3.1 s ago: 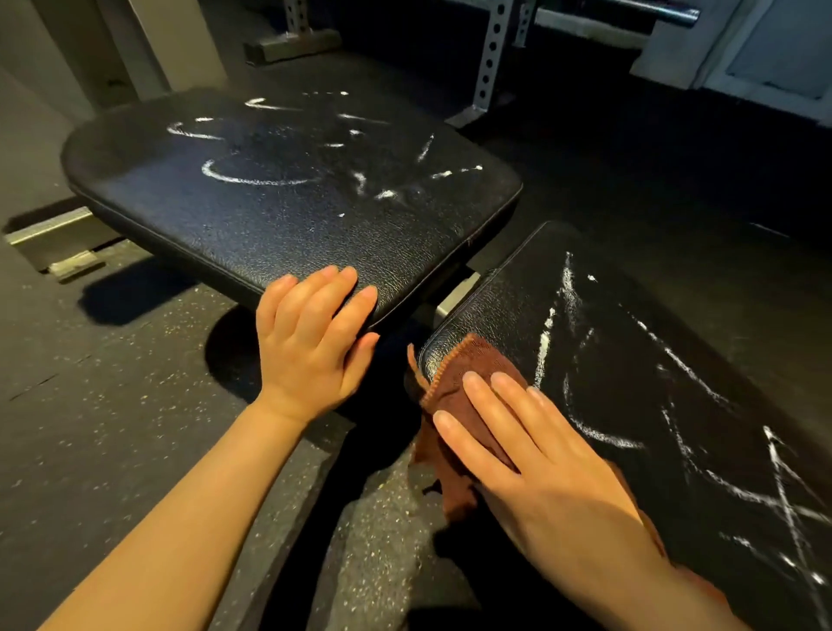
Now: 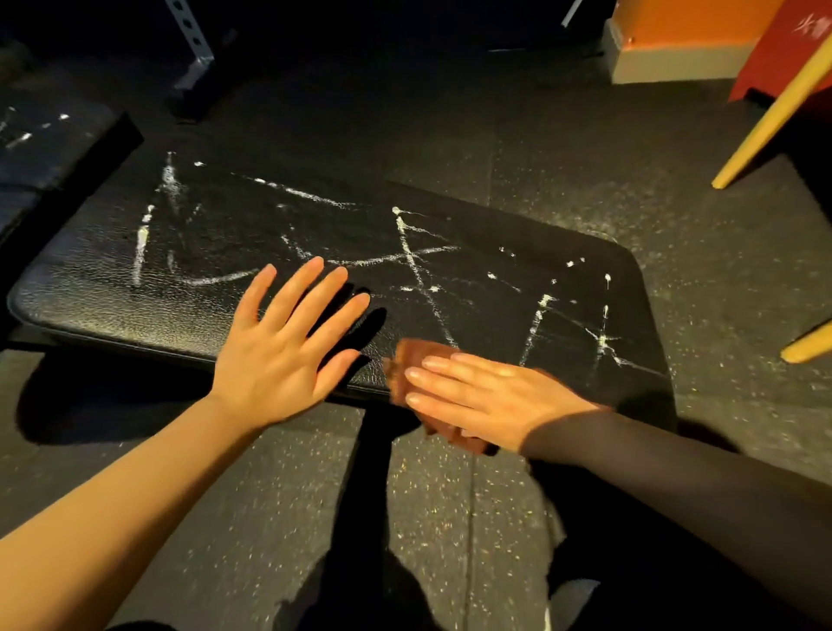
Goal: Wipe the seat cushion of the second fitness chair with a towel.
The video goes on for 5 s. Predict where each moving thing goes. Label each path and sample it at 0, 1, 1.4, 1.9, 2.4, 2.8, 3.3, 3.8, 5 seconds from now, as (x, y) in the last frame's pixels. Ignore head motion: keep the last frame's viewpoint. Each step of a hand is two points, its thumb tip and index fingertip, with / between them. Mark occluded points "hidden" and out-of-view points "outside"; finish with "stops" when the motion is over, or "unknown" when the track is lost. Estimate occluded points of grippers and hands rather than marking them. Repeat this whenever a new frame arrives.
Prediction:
reddish-brown towel: (439, 390) (508, 417) (521, 425) (488, 399) (553, 419) (585, 433) (605, 420) (620, 403) (615, 335)
left hand: (350, 334)/(355, 283) (412, 351)/(416, 303) (402, 389)/(412, 330) (380, 379)/(380, 315) (380, 380)/(385, 318) (504, 428)/(524, 392) (566, 421)/(574, 398) (561, 438)/(571, 392) (556, 372)/(537, 315)
right hand: (448, 402)/(402, 370) (486, 416)/(438, 397) (516, 421)/(478, 407) (437, 414)/(408, 380) (575, 429)/(531, 423) (555, 413)/(525, 398) (688, 397)/(678, 405) (597, 385)/(633, 361) (614, 303)/(610, 282)

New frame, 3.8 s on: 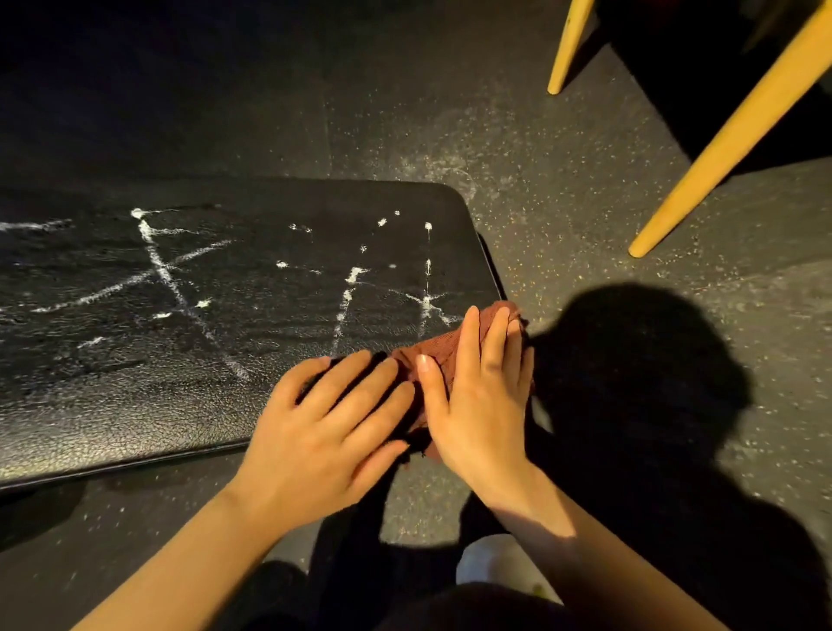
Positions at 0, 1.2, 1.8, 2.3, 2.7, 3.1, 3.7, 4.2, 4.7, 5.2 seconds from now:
reddish-brown towel: (455, 364) (451, 286) (440, 257) (467, 315) (443, 248) (436, 250) (452, 320) (416, 239) (458, 312) (448, 270)
left hand: (395, 427)/(396, 372) (375, 355)/(339, 296) (377, 354)/(339, 295) (369, 354)/(342, 296) (381, 360)/(346, 299) (378, 353)/(343, 296) (323, 352)/(298, 295) (341, 361)/(311, 304) (330, 353)/(303, 296) (338, 361)/(311, 297)
right hand: (419, 357)/(467, 312) (434, 254)/(439, 228) (425, 232)/(427, 194) (435, 355)/(445, 302) (421, 221)/(420, 186) (419, 255)/(421, 211) (417, 326)/(412, 278) (401, 197)/(409, 167) (432, 367)/(450, 352) (418, 262)/(438, 221)

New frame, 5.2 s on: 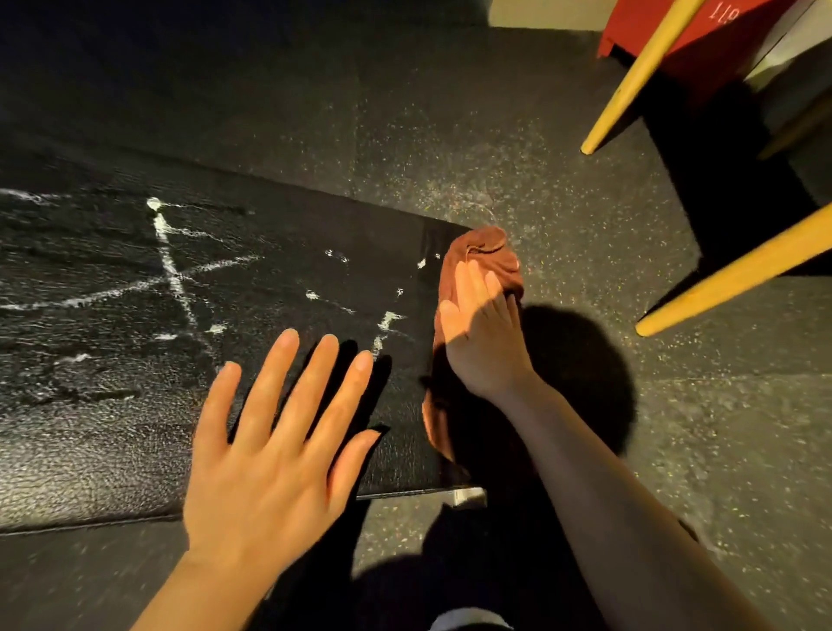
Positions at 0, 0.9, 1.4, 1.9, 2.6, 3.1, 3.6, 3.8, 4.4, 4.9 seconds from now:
reddish-brown towel: (474, 325) (482, 389) (454, 283) (482, 389) (487, 347) (457, 265) (395, 250) (397, 249) (458, 269) (461, 389)
left hand: (358, 422)/(345, 348) (354, 417)/(345, 348) (357, 432)/(356, 366) (342, 424)/(345, 369) (286, 406)/(266, 348) (316, 398)/(282, 330) (315, 398)/(285, 329) (317, 400)/(287, 334) (305, 395)/(279, 338) (299, 408)/(287, 356)
right hand: (447, 312)/(472, 271) (449, 411)/(446, 372) (456, 221)/(461, 203) (463, 399)/(472, 376) (470, 330)/(484, 287) (422, 222)/(411, 201) (323, 218)/(286, 179) (357, 204)/(353, 189) (439, 280)/(444, 245) (394, 462)/(427, 370)

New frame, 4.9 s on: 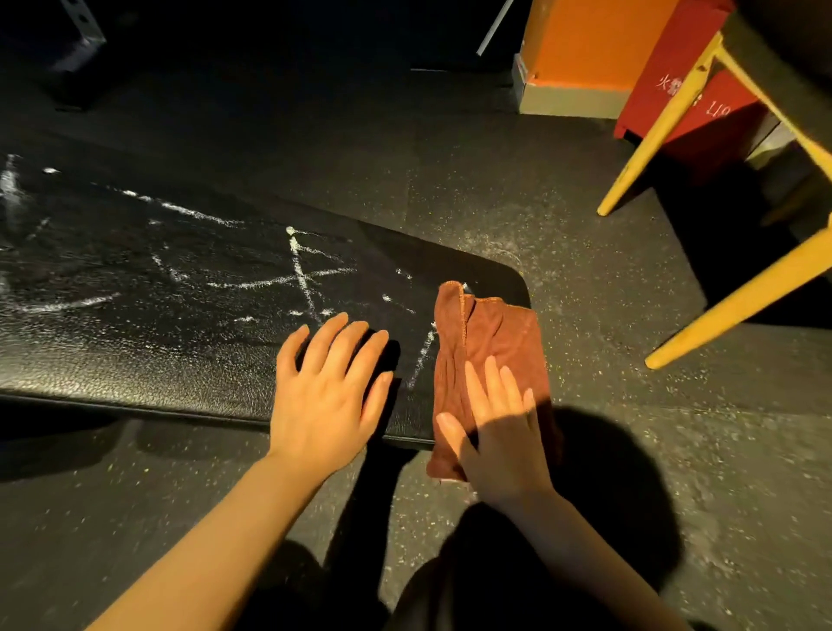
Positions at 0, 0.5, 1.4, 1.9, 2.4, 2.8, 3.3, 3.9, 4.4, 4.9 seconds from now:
reddish-brown towel: (491, 375) (485, 374) (488, 315) (475, 368) (475, 298) (464, 372) (463, 282) (457, 357) (437, 324) (433, 321)
left hand: (380, 368)/(372, 334) (416, 480)/(424, 444) (366, 382)/(360, 339) (349, 371)/(342, 338) (355, 379)/(356, 346) (349, 371)/(347, 346) (365, 384)/(363, 336) (357, 372)/(353, 333) (302, 356)/(289, 316) (296, 349)/(282, 313)
right hand: (440, 421)/(465, 363) (477, 381)/(474, 353) (424, 291)/(441, 265) (435, 355)/(452, 316) (442, 281)/(462, 262) (439, 402)/(440, 391) (445, 275)/(449, 259) (375, 360)/(392, 327) (358, 289)/(378, 254) (371, 297)/(384, 260)

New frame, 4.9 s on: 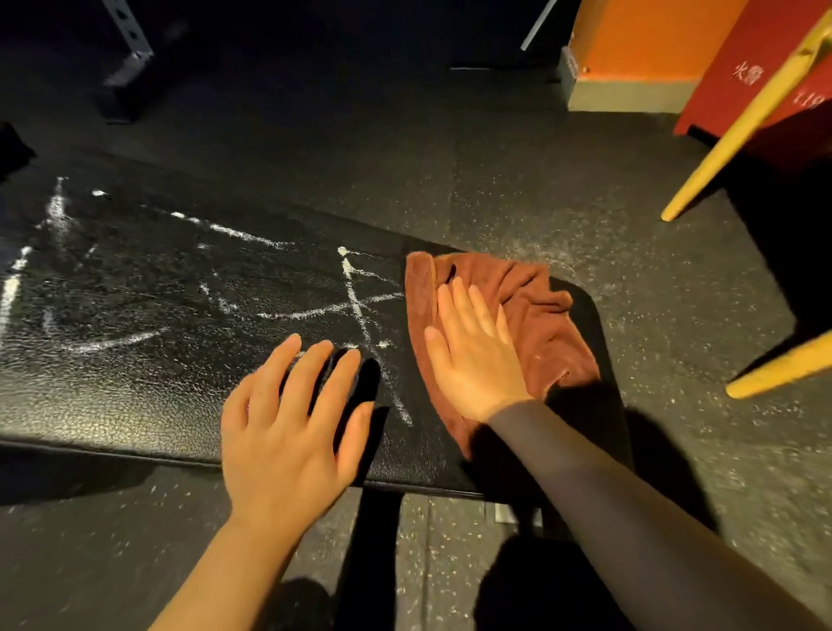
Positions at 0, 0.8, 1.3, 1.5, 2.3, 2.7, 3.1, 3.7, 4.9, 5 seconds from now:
reddish-brown towel: (501, 351) (480, 300) (502, 346) (499, 393) (479, 316) (490, 387) (453, 327) (493, 354) (461, 390) (414, 369)
left hand: (356, 390)/(339, 349) (367, 418)/(361, 361) (353, 396)/(347, 353) (354, 393)/(347, 355) (352, 392)/(350, 354) (317, 374)/(311, 323) (268, 364)/(260, 307) (280, 370)/(263, 307) (204, 360)/(178, 306) (217, 370)/(196, 316)
right hand: (431, 325)/(443, 281) (426, 275)/(446, 241) (440, 354)/(463, 303) (425, 424)/(435, 368) (405, 282)/(419, 245) (422, 412)/(433, 384) (363, 302)/(385, 253) (459, 391)/(456, 330) (330, 421)/(324, 358) (294, 378)/(297, 308)

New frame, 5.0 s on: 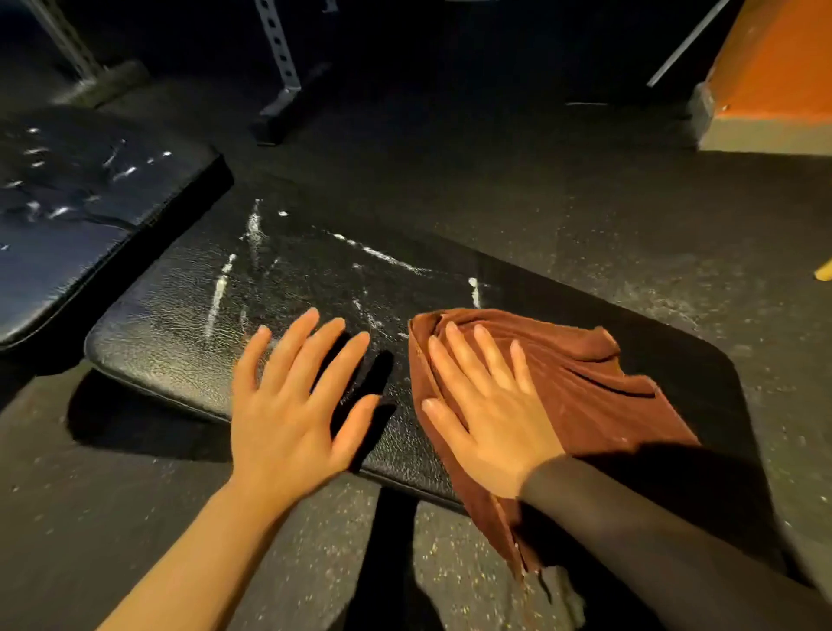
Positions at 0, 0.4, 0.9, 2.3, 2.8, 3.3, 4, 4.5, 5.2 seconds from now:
reddish-brown towel: (546, 410) (502, 339) (542, 360) (478, 301) (465, 308) (507, 340) (474, 332) (435, 336) (387, 305)
left hand: (367, 379)/(353, 328) (351, 382)/(348, 354) (349, 373)/(348, 338) (354, 392)/(362, 348) (348, 384)/(351, 347) (350, 378)/(350, 339) (346, 381)/(344, 351) (223, 333)/(217, 290) (209, 334)/(205, 295)
right hand: (432, 398)/(434, 332) (409, 298)/(426, 253) (490, 387)/(492, 325) (379, 273)/(403, 223) (426, 301)/(433, 254) (417, 351)/(435, 288) (390, 334)/(403, 285) (318, 317)/(345, 265) (291, 349)/(329, 282)

